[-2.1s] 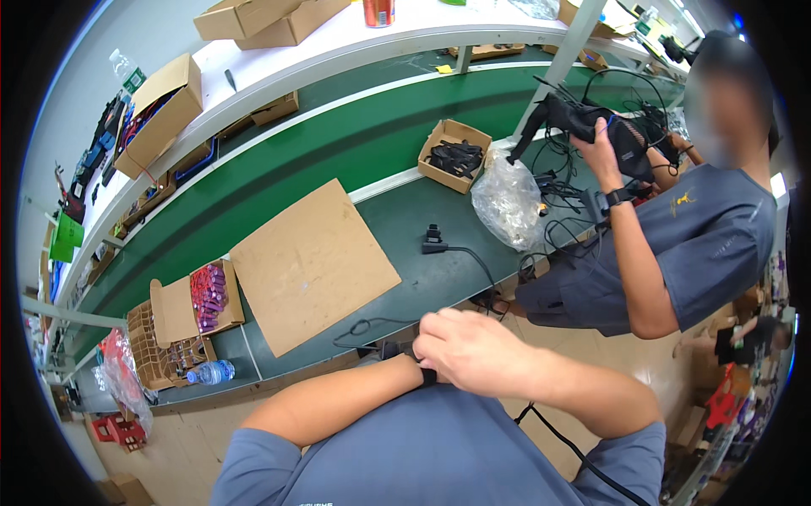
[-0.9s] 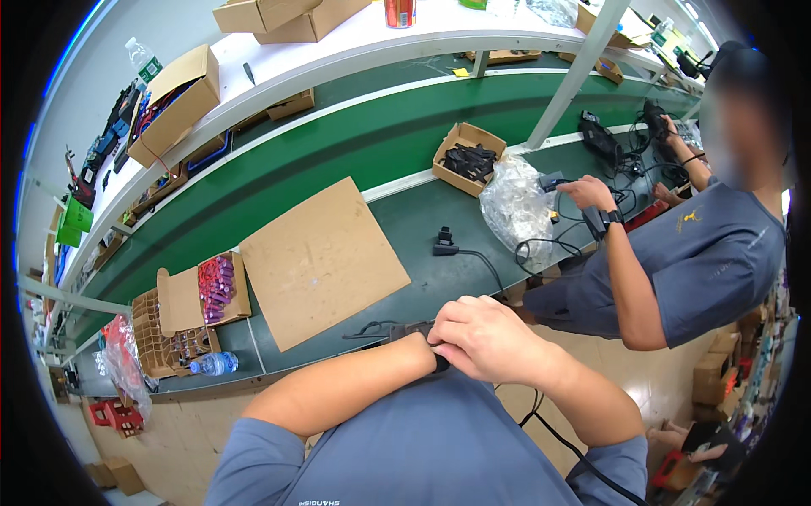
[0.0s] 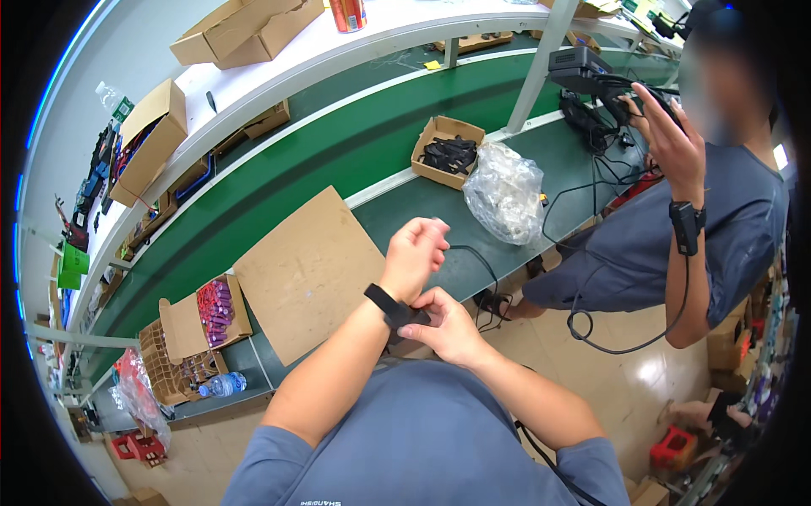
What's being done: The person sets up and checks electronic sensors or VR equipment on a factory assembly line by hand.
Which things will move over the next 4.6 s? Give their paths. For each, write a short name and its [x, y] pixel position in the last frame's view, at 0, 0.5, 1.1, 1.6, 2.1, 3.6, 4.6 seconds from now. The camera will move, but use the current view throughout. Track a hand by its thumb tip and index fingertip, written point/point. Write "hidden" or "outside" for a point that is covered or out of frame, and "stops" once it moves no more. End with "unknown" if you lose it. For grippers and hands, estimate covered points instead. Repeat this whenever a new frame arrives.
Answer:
left hand: [431, 222]/[442, 229] [364, 247]/[378, 255] [407, 245]/[415, 252] [441, 316]/[445, 309] [463, 354]/[472, 342] [475, 385]/[475, 375] [415, 328]/[414, 321]
right hand: [403, 327]/[410, 301] [512, 363]/[521, 346] [388, 333]/[404, 314] [423, 320]/[428, 308] [403, 359]/[394, 344] [406, 347]/[402, 344] [450, 254]/[454, 241]

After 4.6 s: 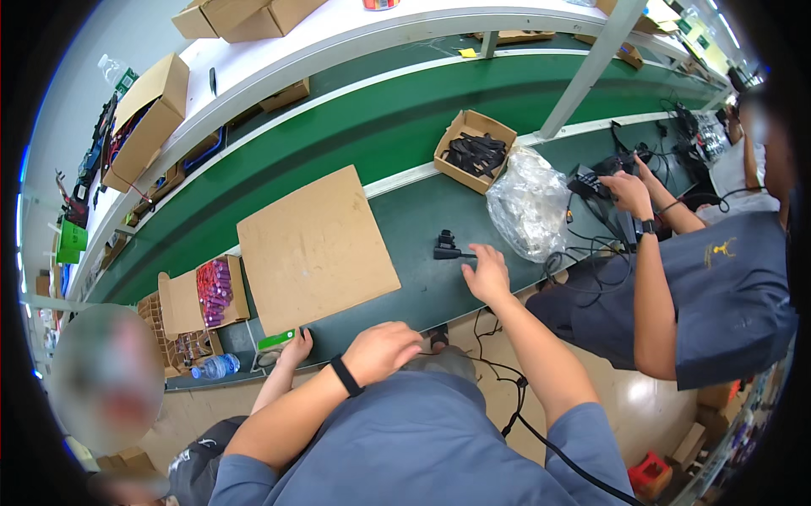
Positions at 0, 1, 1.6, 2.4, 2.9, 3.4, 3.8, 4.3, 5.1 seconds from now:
black wrist sensor with strap: [446, 248] [379, 372] [384, 451] [409, 484] [416, 492] [410, 478] [432, 477] [444, 446] [441, 451]
left hand: [417, 348]/[418, 340] [384, 379]/[370, 354] [354, 465]/[358, 450] [419, 496]/[406, 480] [435, 505]/[429, 484] [413, 493]/[405, 476] [417, 491]/[407, 488] [406, 470]/[405, 456] [425, 455]/[425, 452]
right hand: [465, 265]/[471, 252] [389, 407]/[371, 357] [384, 477]/[371, 441] [433, 492]/[409, 486] [439, 505]/outside [433, 499]/[433, 454] [435, 490]/[431, 473] [439, 462]/[460, 461] [440, 470]/[443, 443]

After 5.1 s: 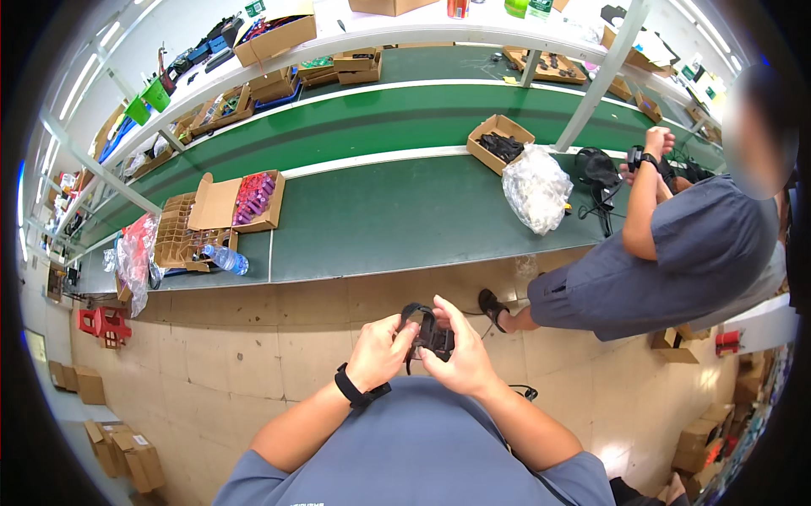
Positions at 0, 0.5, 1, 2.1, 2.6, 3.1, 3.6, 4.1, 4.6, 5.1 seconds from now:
black wrist sensor with strap: [430, 334] [421, 341] [435, 368] [433, 373] [435, 369] [437, 351] [442, 359] [436, 360] [446, 370] [430, 362]
left hand: [414, 329]/[413, 334] [404, 334]/[404, 337] [434, 377]/[424, 364] [437, 380]/[433, 365] [429, 378]/[423, 365] [431, 368]/[428, 353] [432, 375]/[421, 364] [434, 381]/[421, 373] [447, 398]/[438, 389] [429, 375]/[419, 368]
right hand: [425, 348]/[438, 305] [423, 350]/[426, 322] [447, 364]/[446, 356] [441, 367]/[443, 364] [454, 355]/[451, 357] [465, 373]/[453, 351] [464, 364]/[435, 331] [449, 348]/[437, 326] [449, 372]/[425, 349] [437, 335]/[428, 318]

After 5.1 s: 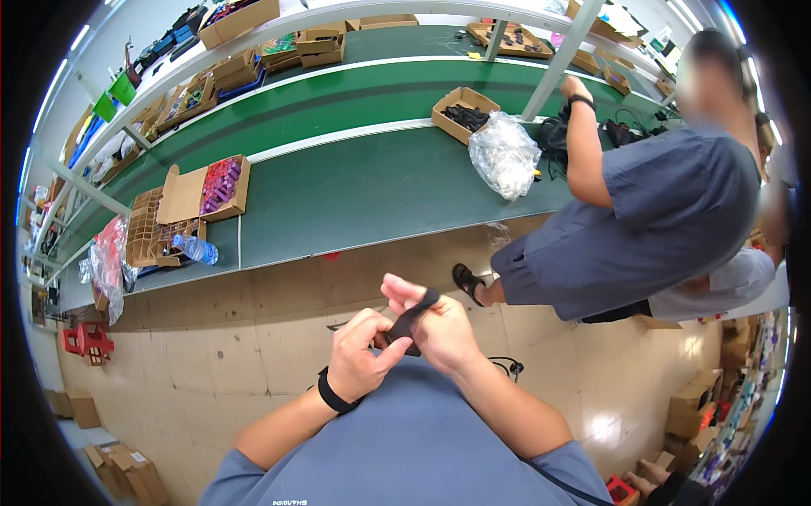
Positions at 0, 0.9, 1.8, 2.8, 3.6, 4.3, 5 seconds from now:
black wrist sensor with strap: [407, 326] [414, 327] [447, 331] [445, 297] [420, 278] [443, 285] [555, 268]
left hand: [407, 341]/[395, 334] [417, 351]/[405, 345] [444, 359]/[437, 347] [436, 309]/[430, 315] [410, 287]/[406, 302] [439, 293]/[427, 282] [349, 252]/[351, 251]
right hand: [411, 297]/[400, 280] [413, 284]/[398, 254] [450, 209]/[420, 203] [455, 185]/[426, 187] [424, 184]/[416, 180] [422, 202]/[417, 197] [541, 173]/[520, 175]

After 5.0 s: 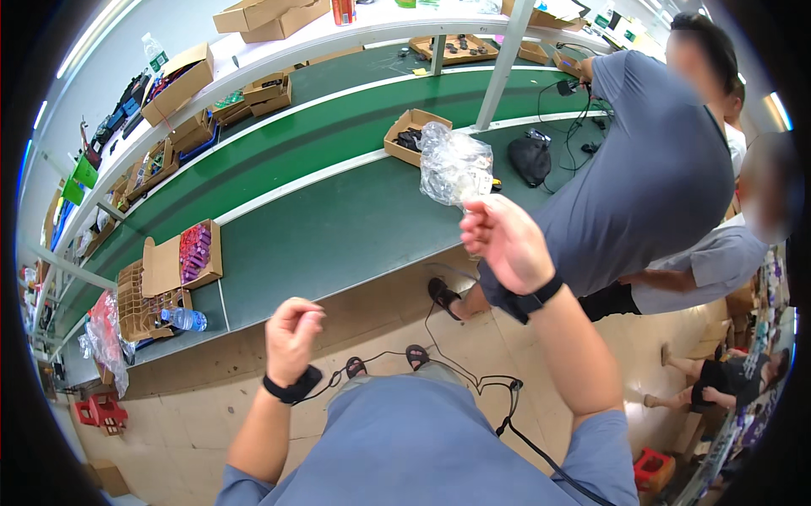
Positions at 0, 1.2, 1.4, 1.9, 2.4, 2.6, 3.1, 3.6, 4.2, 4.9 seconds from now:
black wrist sensor with strap: [517, 299] [420, 361] [441, 415] [432, 445] [457, 436] [460, 431] hidden hidden [516, 431] [612, 401]
small blue plastic water bottle: [185, 319] [185, 319] [185, 319] [185, 319] [245, 298] [293, 276] [363, 233] [366, 243] [374, 229] [374, 229]
left hand: [316, 315]/[318, 314] [193, 357]/[184, 352] [191, 331]/[172, 332] [190, 312]/[184, 304] [251, 298]/[241, 288] [300, 282]/[290, 262] [369, 247]/[364, 220] [353, 259]/[350, 237] [354, 230]/[358, 228] [362, 250]/[368, 249]
right hand: [486, 205]/[465, 210] [379, 332]/[381, 329] [409, 391]/[413, 388] [413, 421]/[412, 425] [446, 405]/[445, 408] [455, 405]/[454, 407] [421, 420]/[423, 423] [412, 425]/[410, 428] [546, 375]/[578, 354] [677, 421]/[741, 339]

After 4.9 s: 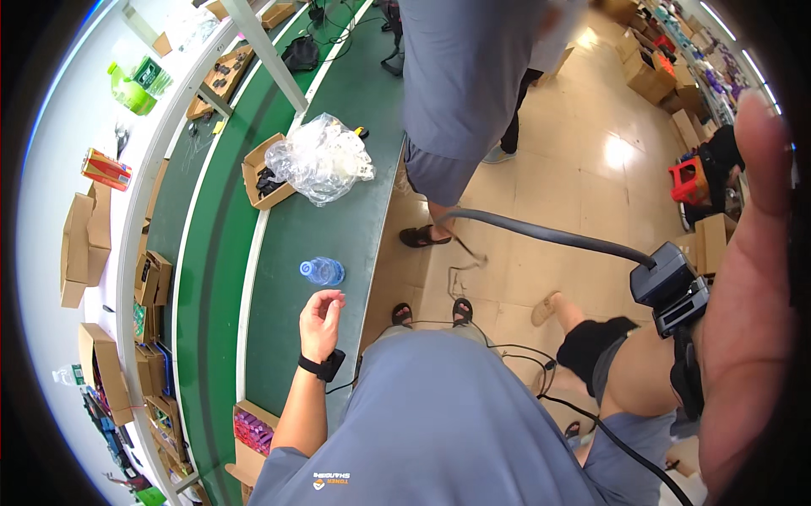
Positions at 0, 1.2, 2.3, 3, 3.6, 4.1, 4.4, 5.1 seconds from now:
black wrist sensor with strap: [672, 297] [561, 353] [512, 372] [514, 365] [566, 341] [690, 333] [735, 339] [595, 324]
left hand: [337, 302]/[339, 295] [357, 323]/[353, 322] [342, 262]/[336, 257] [300, 253]/[280, 245] [305, 256]/[279, 248] [263, 219]/[268, 213] [124, 228]/[129, 210] [378, 241]/[383, 238]
right hand: [750, 312]/[741, 122] [534, 336]/[533, 338] [503, 356]/[501, 359] [501, 354]/[501, 354] [572, 298]/[567, 297] [725, 271]/[722, 261] [785, 287]/[784, 265] [617, 256]/[611, 248]

